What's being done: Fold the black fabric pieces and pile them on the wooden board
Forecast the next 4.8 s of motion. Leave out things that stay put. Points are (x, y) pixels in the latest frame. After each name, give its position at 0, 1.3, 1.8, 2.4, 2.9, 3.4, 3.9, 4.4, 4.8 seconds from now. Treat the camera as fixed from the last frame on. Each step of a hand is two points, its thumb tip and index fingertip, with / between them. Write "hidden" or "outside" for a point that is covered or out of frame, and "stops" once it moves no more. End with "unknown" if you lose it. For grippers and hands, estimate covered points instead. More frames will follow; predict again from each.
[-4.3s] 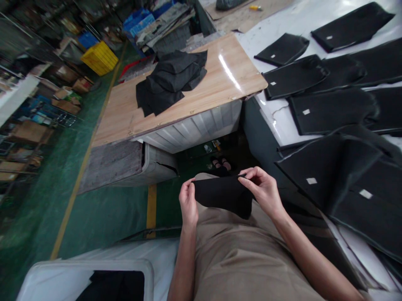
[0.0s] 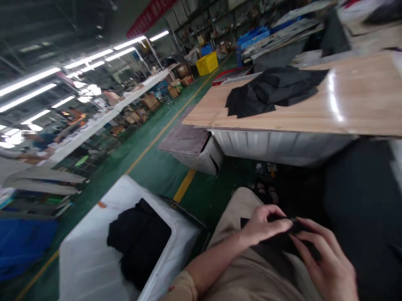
black fabric piece: (281, 242) (292, 246) (292, 249) (294, 252) (292, 246) (298, 245) (298, 246) (291, 233) (290, 233)
left hand: (292, 226)/(289, 225) (296, 232)/(292, 233) (295, 232)/(293, 234) (296, 234)/(295, 235) (295, 229)/(292, 232) (302, 237)/(298, 236) (302, 234)/(295, 240) (278, 214)/(273, 220) (272, 209)/(266, 217)
right hand: (295, 242)/(295, 241) (305, 234)/(306, 225) (303, 234)/(304, 226) (302, 235)/(300, 224) (301, 250)/(305, 243) (314, 240)/(314, 244) (311, 239)/(314, 245) (315, 244)/(315, 245) (322, 246)/(324, 250)

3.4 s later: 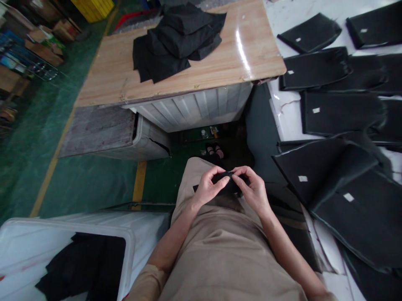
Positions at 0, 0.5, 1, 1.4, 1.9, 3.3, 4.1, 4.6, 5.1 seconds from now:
black fabric piece: (227, 185) (226, 186) (221, 178) (220, 179) (220, 180) (222, 179) (226, 183) (230, 185) (232, 181)
left hand: (228, 178)/(227, 178) (227, 176)/(225, 182) (209, 169)/(208, 176) (204, 168)/(202, 176) (206, 168)/(204, 176) (208, 168)/(210, 175) (221, 166)/(220, 173) (225, 169)/(222, 176) (221, 167)/(219, 174)
right hand: (235, 176)/(236, 178) (233, 176)/(235, 179) (236, 178)/(236, 178) (239, 177)/(241, 179) (237, 176)/(240, 182) (238, 172)/(241, 177) (231, 179)/(235, 173) (239, 176)/(239, 175) (253, 176)/(260, 168)

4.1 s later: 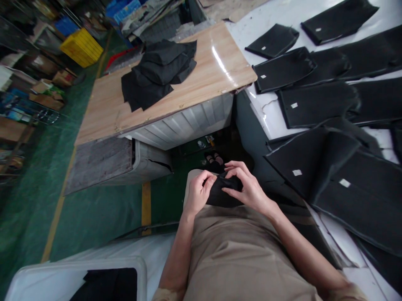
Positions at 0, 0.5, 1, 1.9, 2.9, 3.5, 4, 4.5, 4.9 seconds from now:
left hand: (214, 176)/(215, 183) (218, 178)/(218, 185) (215, 177)/(215, 184) (221, 183)/(216, 184) (221, 184)/(217, 185) (221, 185)/(219, 183) (222, 186)/(220, 182) (218, 178)/(217, 186) (215, 176)/(215, 186)
right hand: (226, 187)/(228, 180) (233, 183)/(232, 181) (245, 180)/(251, 171) (240, 175)/(242, 182) (232, 184)/(231, 185) (228, 185)/(229, 182) (228, 184)/(231, 186) (225, 190)/(226, 190) (227, 186)/(228, 184)

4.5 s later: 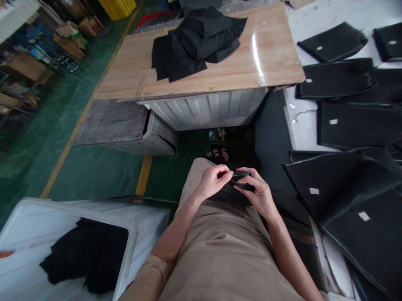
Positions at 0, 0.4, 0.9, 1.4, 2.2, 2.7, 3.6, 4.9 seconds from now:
black fabric piece: (231, 190) (231, 190) (232, 187) (232, 188) (237, 189) (239, 191) (238, 192) (237, 195)
left hand: (233, 172)/(229, 180) (230, 169)/(227, 179) (226, 165)/(229, 175) (224, 162)/(228, 171) (238, 181)/(233, 182) (237, 180)/(233, 184) (237, 180)/(237, 183) (239, 182)/(237, 185)
right hand: (236, 186)/(237, 187) (240, 183)/(241, 182) (247, 177)/(246, 178) (249, 176)/(249, 182) (249, 175)/(251, 182) (250, 177)/(251, 184) (242, 184)/(248, 184) (243, 185)/(246, 185)

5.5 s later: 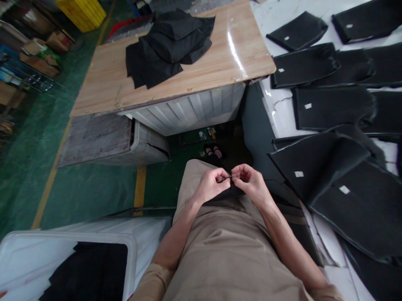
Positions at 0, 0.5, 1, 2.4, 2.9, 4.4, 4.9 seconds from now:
left hand: (229, 180)/(227, 183) (228, 180)/(227, 183) (227, 178)/(226, 181) (233, 185)/(226, 188) (233, 185)/(226, 186) (232, 181)/(225, 186) (228, 180)/(220, 187)
right hand: (233, 179)/(234, 173) (233, 179)/(233, 174) (233, 185)/(235, 181) (233, 181)/(236, 182) (235, 183)/(231, 185) (233, 176)/(237, 178) (234, 178)/(236, 178)

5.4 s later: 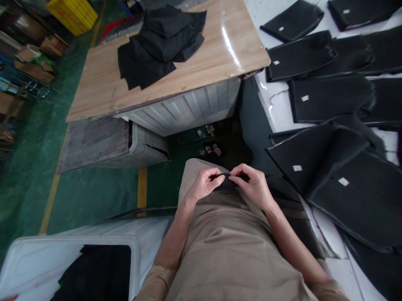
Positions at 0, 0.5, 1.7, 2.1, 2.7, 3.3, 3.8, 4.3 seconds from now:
black fabric piece: (226, 182) (222, 180) (219, 180) (221, 180) (229, 180) (222, 200) (136, 67) (123, 41)
left hand: (224, 177)/(219, 183) (217, 174)/(212, 182) (202, 168)/(199, 176) (197, 164)/(194, 173) (203, 165)/(203, 173) (198, 194)/(208, 175) (131, 67)/(144, 69) (279, 170)/(270, 170)
right hand: (231, 176)/(232, 176) (231, 181)/(230, 179) (235, 178)/(244, 180) (244, 169)/(249, 167) (254, 161)/(256, 173) (260, 160)/(260, 172) (253, 181)/(250, 178) (333, 202)/(325, 210)

